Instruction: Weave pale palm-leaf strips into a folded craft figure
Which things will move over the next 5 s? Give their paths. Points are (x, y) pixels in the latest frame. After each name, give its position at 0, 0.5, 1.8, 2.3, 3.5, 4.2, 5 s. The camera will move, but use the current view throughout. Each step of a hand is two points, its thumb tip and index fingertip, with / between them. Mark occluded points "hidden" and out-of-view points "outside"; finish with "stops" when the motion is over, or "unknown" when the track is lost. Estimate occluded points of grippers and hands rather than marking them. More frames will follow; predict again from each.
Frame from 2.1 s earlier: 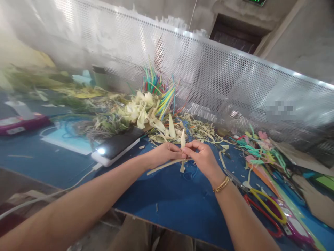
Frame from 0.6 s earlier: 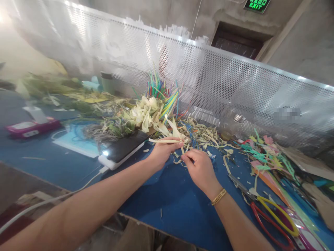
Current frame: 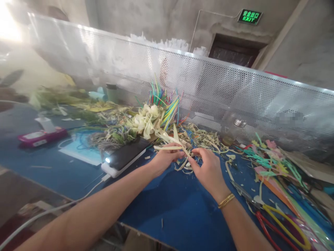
left hand: (187, 154)/(185, 151) (190, 160)/(187, 158) (188, 154)/(186, 155) (190, 156)/(188, 155) (190, 157)/(189, 156) (185, 155)/(190, 150) (190, 158)/(191, 161)
right hand: (191, 159)/(192, 155) (190, 160)/(189, 149) (195, 154)/(193, 153) (191, 155)/(190, 155) (192, 156)/(192, 157) (195, 153)/(194, 154) (192, 154)/(192, 153)

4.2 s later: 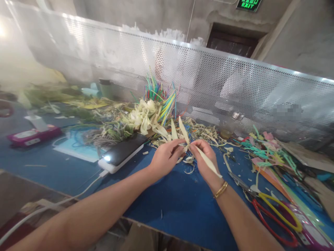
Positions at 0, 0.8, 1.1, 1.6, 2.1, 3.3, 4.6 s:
left hand: (182, 149)/(187, 143) (187, 151)/(188, 154) (186, 150)/(186, 153) (189, 151)/(190, 151) (189, 155)/(188, 156) (185, 147)/(185, 146) (187, 151)/(186, 156)
right hand: (192, 146)/(191, 147) (189, 147)/(190, 146) (188, 148)/(188, 145) (187, 150)/(187, 146) (188, 149)/(187, 148) (184, 153)/(188, 158) (196, 144)/(199, 142)

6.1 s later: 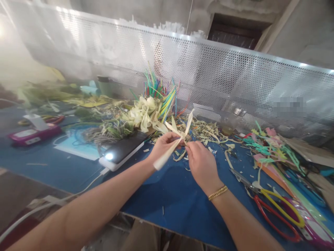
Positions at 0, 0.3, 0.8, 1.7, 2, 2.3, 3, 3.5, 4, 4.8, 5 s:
pale woven palm-leaf figure: (184, 138) (184, 138) (183, 139) (187, 144) (184, 143) (184, 144) (181, 142) (183, 144) (185, 144) (188, 144) (188, 143)
left hand: (185, 142)/(181, 142) (183, 138)/(181, 143) (183, 140)/(181, 145) (189, 151)/(188, 143) (187, 146)/(185, 142) (189, 149)/(186, 143) (184, 144)/(181, 142) (186, 147)/(182, 142) (185, 147)/(183, 144) (188, 149)/(184, 145) (190, 149)/(185, 148)
right hand: (187, 149)/(186, 149) (191, 150)/(187, 142) (189, 148)/(186, 148) (189, 146)/(191, 147) (187, 148)/(188, 147) (189, 147)/(189, 146) (184, 153)/(179, 151) (182, 155)/(176, 154) (187, 147)/(188, 147) (192, 145)/(192, 146) (192, 145)/(193, 146)

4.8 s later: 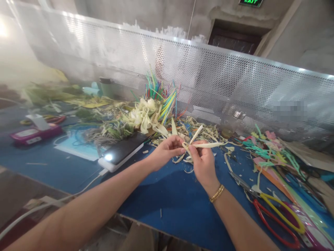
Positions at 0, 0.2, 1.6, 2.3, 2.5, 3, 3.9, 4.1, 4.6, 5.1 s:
pale woven palm-leaf figure: (187, 146) (187, 146) (183, 149) (184, 147) (184, 146) (179, 142) (184, 147) (184, 150) (187, 145) (188, 146)
left hand: (187, 151)/(183, 147) (189, 151)/(184, 150) (185, 154)/(185, 146) (189, 151)/(187, 145) (187, 148)/(185, 145) (181, 143)/(177, 142) (186, 152)/(183, 146) (185, 153)/(182, 148) (190, 159)/(182, 147) (191, 153)/(185, 147)
right hand: (192, 147)/(192, 148) (191, 147)/(192, 148) (185, 150)/(189, 152) (188, 148)/(191, 151) (188, 148)/(191, 150) (189, 151)/(185, 147) (186, 150)/(188, 147) (184, 152)/(186, 152) (188, 149)/(192, 155) (186, 148)/(187, 149)

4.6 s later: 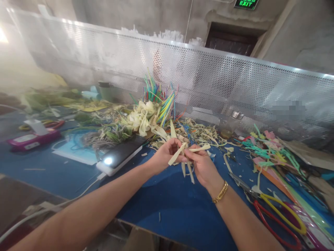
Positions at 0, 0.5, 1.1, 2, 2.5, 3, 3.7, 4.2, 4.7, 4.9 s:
pale woven palm-leaf figure: (185, 147) (186, 148) (186, 148) (174, 140) (183, 145) stops
left hand: (188, 161)/(181, 149) (188, 155)/(183, 149) (186, 151)/(184, 149) (176, 139)/(174, 143) (183, 146)/(179, 146) (183, 145)/(181, 146) (182, 146)/(179, 146) (185, 149)/(186, 148) (185, 147)/(183, 147) (185, 148)/(184, 146)
right hand: (186, 151)/(190, 157) (184, 150)/(185, 151) (183, 150)/(187, 150) (192, 151)/(188, 141) (185, 156)/(182, 156) (184, 153)/(182, 152) (183, 156)/(188, 164) (187, 158)/(191, 164) (183, 151)/(184, 153) (183, 151)/(185, 155)

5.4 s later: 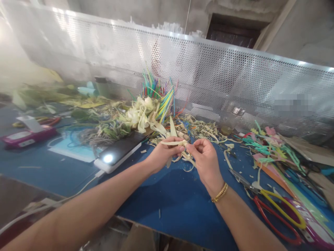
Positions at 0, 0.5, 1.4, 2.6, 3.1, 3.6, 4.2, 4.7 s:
pale woven palm-leaf figure: (184, 144) (185, 146) (186, 152) (179, 148) (180, 146) (187, 142) (185, 146) (181, 149)
left hand: (186, 148)/(184, 144) (187, 151)/(185, 153) (190, 159)/(189, 157) (187, 156)/(178, 163) (187, 159)/(181, 166) (186, 148)/(188, 144) (187, 150)/(188, 146) (185, 154)/(182, 153)
right hand: (187, 145)/(194, 146) (187, 144)/(186, 147) (204, 136)/(205, 140) (182, 150)/(182, 148) (184, 149)/(184, 148) (186, 145)/(186, 144) (187, 151)/(188, 152) (185, 154)/(187, 157)

